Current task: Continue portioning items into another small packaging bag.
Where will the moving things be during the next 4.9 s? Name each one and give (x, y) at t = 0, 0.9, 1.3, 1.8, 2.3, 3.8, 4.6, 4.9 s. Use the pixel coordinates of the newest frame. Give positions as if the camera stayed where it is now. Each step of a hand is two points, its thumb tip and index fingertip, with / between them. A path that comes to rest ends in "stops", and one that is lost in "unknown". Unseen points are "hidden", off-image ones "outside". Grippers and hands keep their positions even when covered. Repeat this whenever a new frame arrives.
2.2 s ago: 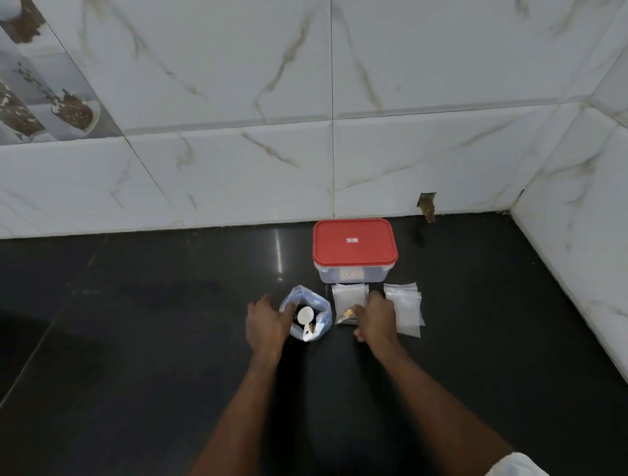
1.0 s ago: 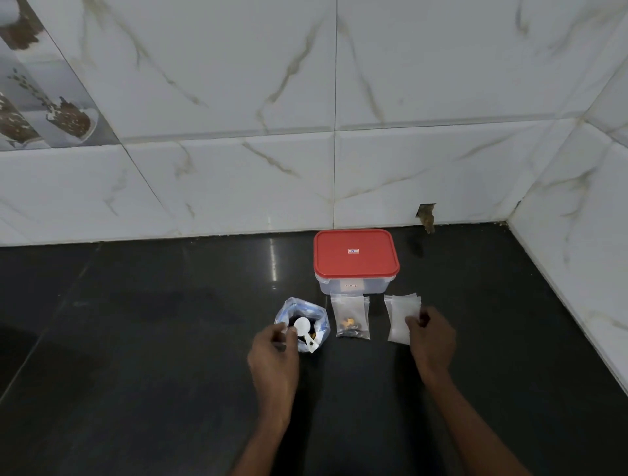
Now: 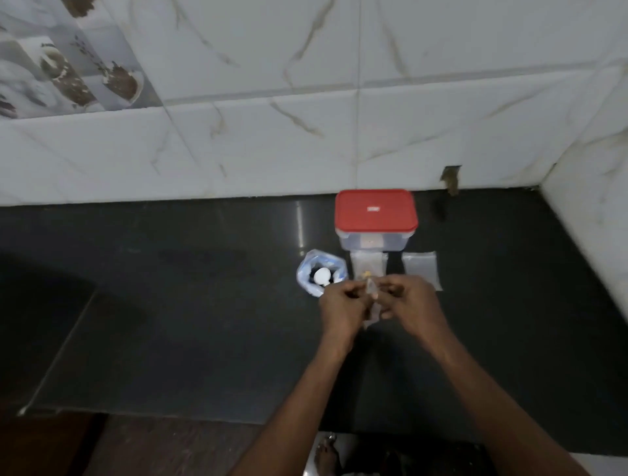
small clear zip bag: (372, 299) (358, 300) (344, 301) (324, 301) (315, 301) (312, 310) (318, 311) (318, 311)
left hand: (368, 295)/(371, 287) (361, 317)/(352, 279) (370, 323)/(331, 273) (344, 312)/(323, 280) (335, 300)/(318, 281) (325, 312)/(312, 296) (332, 314)/(318, 299) (330, 315)/(318, 298)
right hand: (371, 293)/(367, 285) (365, 288)/(366, 281) (351, 283)/(352, 280) (331, 287)/(332, 285) (318, 298)/(315, 301) (338, 279)/(337, 271) (329, 280)/(327, 284) (340, 274)/(337, 280)

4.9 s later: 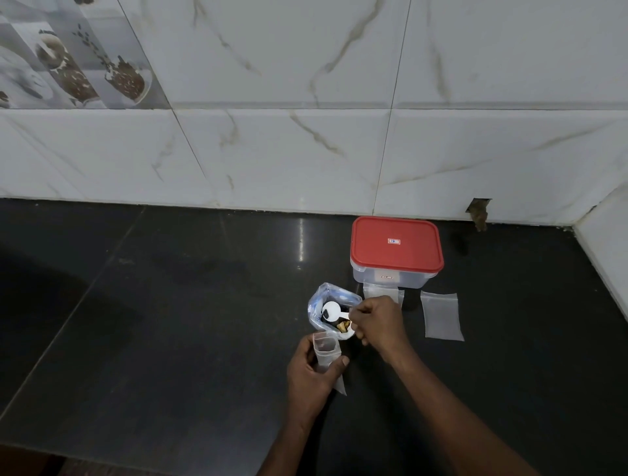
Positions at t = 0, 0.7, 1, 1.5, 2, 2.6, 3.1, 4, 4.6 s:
small clear zip bag: (329, 356) (321, 337) (313, 343) (318, 350) (321, 349) (322, 351) (320, 336) (318, 340) (319, 345)
left hand: (341, 361)/(328, 340) (342, 334)/(326, 318) (332, 343)/(317, 328) (332, 353)/(322, 320) (332, 356)/(315, 319) (339, 357)/(320, 322) (338, 338)/(319, 319) (333, 345)/(319, 325) (331, 346)/(324, 328)
right hand: (355, 315)/(351, 322) (348, 343)/(344, 334) (359, 329)/(358, 331) (339, 373)/(339, 348) (347, 320)/(344, 330) (360, 317)/(356, 326) (348, 336)/(343, 331) (356, 337)/(358, 336) (352, 349)/(347, 337)

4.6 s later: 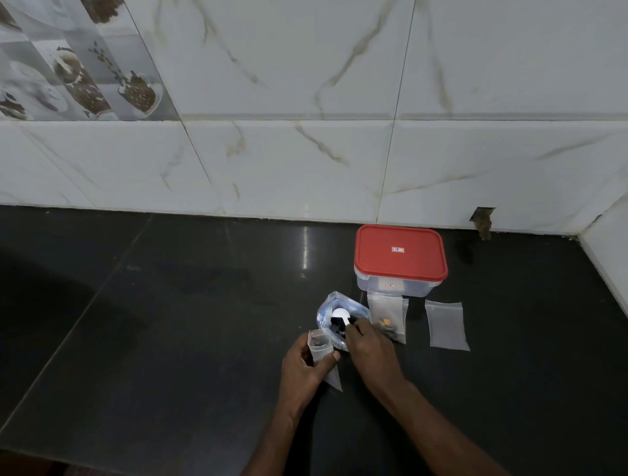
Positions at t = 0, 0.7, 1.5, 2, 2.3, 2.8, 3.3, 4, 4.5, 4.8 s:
small clear zip bag: (323, 353) (324, 354) (326, 346) (321, 349) (321, 347) (367, 345) (389, 352) (402, 367) stops
white plastic measuring spoon: (342, 317) (340, 324) (333, 327) (354, 323) (342, 329) stops
left hand: (335, 355)/(328, 336) (335, 355)/(331, 339) (342, 350)/(325, 326) (338, 354)/(322, 331) (339, 352)/(323, 327) (382, 358)/(367, 324) (378, 346)/(374, 360) (394, 344)/(393, 348) (388, 344)/(391, 344) (387, 346)/(390, 345)
right hand: (356, 358)/(351, 345) (349, 329)/(345, 336) (350, 345)/(347, 344) (365, 327)/(362, 330) (351, 329)/(352, 337) (379, 340)/(377, 338) (395, 355)/(394, 341) (396, 340)/(395, 340) (395, 341)/(392, 341) (392, 340)/(390, 341)

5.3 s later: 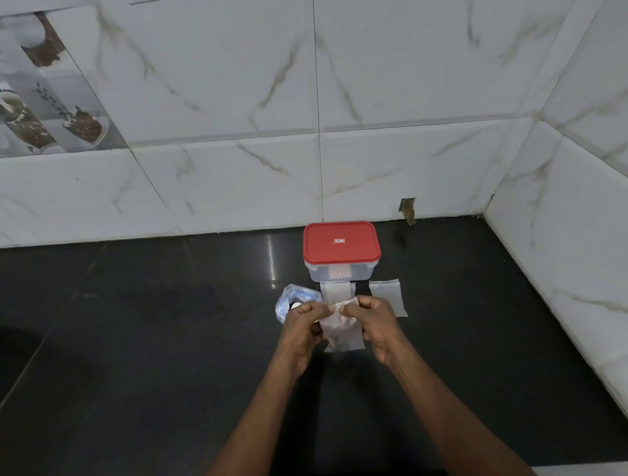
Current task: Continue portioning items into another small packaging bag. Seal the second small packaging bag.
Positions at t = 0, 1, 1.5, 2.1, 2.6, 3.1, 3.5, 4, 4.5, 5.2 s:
small clear zip bag: (341, 328) (334, 336) (330, 336) (334, 337) (332, 332) (333, 331) (336, 329) (346, 338) (349, 307) (331, 289)
left hand: (335, 314)/(335, 313) (333, 322)/(335, 325) (329, 324)/(329, 324) (339, 321)/(328, 306) (332, 320)/(333, 314) (325, 320)/(329, 317) (326, 322)/(323, 322) (333, 325)/(331, 326) (314, 301)/(318, 304) (286, 306)/(284, 308)
right hand: (342, 311)/(340, 313) (335, 316)/(331, 320) (336, 316)/(332, 317) (338, 315)/(333, 320) (341, 313)/(336, 316) (345, 316)/(340, 319) (335, 313)/(333, 314) (338, 319)/(334, 318) (357, 317)/(353, 317) (338, 299)/(346, 282)

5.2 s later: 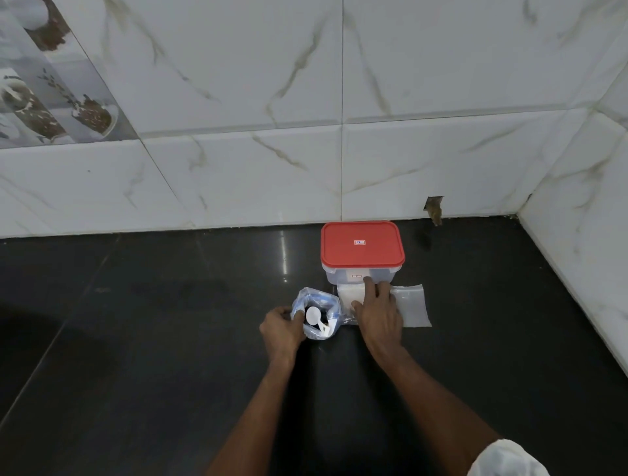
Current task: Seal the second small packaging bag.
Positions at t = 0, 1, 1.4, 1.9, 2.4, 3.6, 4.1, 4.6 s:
small clear zip bag: (412, 305) (393, 298) (365, 316) (346, 326) (349, 337) (282, 328) stops
white plastic measuring spoon: (316, 319) (316, 319) hidden hidden hidden (311, 308) (313, 304) (311, 309)
left hand: (301, 312)/(299, 314) (331, 308)/(335, 318) (349, 308)/(350, 311) (337, 317)/(339, 309) (349, 325)/(343, 308) (292, 318)/(290, 314) (290, 317)/(294, 316) (293, 318)/(296, 318)
right hand: (357, 306)/(366, 288) (392, 307)/(397, 309) (362, 327)/(357, 325) (349, 318)/(342, 311) (360, 319)/(353, 319) (320, 342)/(319, 330) (323, 343)/(316, 325) (319, 352)/(317, 337)

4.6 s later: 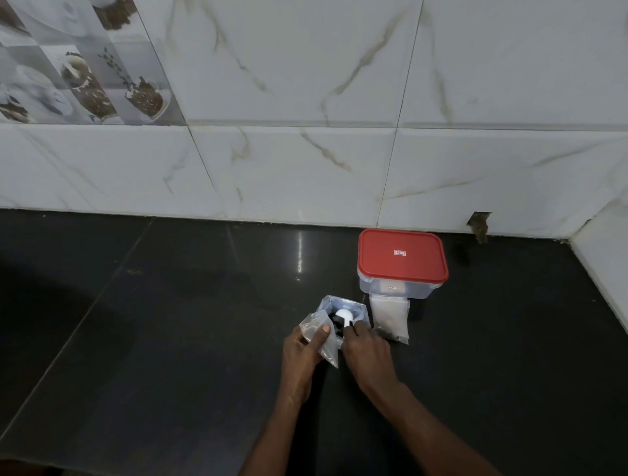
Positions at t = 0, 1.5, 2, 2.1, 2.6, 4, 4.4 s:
small clear zip bag: (322, 336) (328, 347) (321, 345) (319, 347) (342, 363) (330, 359) (332, 353)
white plastic measuring spoon: (345, 318) (336, 332) (344, 323) (345, 319) (348, 331) (354, 311) (342, 330)
left hand: (327, 326)/(329, 325) (346, 337)/(327, 341) (338, 331)/(331, 335) (335, 333)/(331, 337) (359, 355)/(356, 344) (355, 358)/(343, 345) (354, 340)/(349, 338)
right hand: (348, 363)/(349, 348) (354, 356)/(349, 354) (357, 352)/(356, 346) (361, 357)/(356, 345) (356, 332)/(354, 335) (374, 314)/(377, 321) (361, 336)/(366, 344)

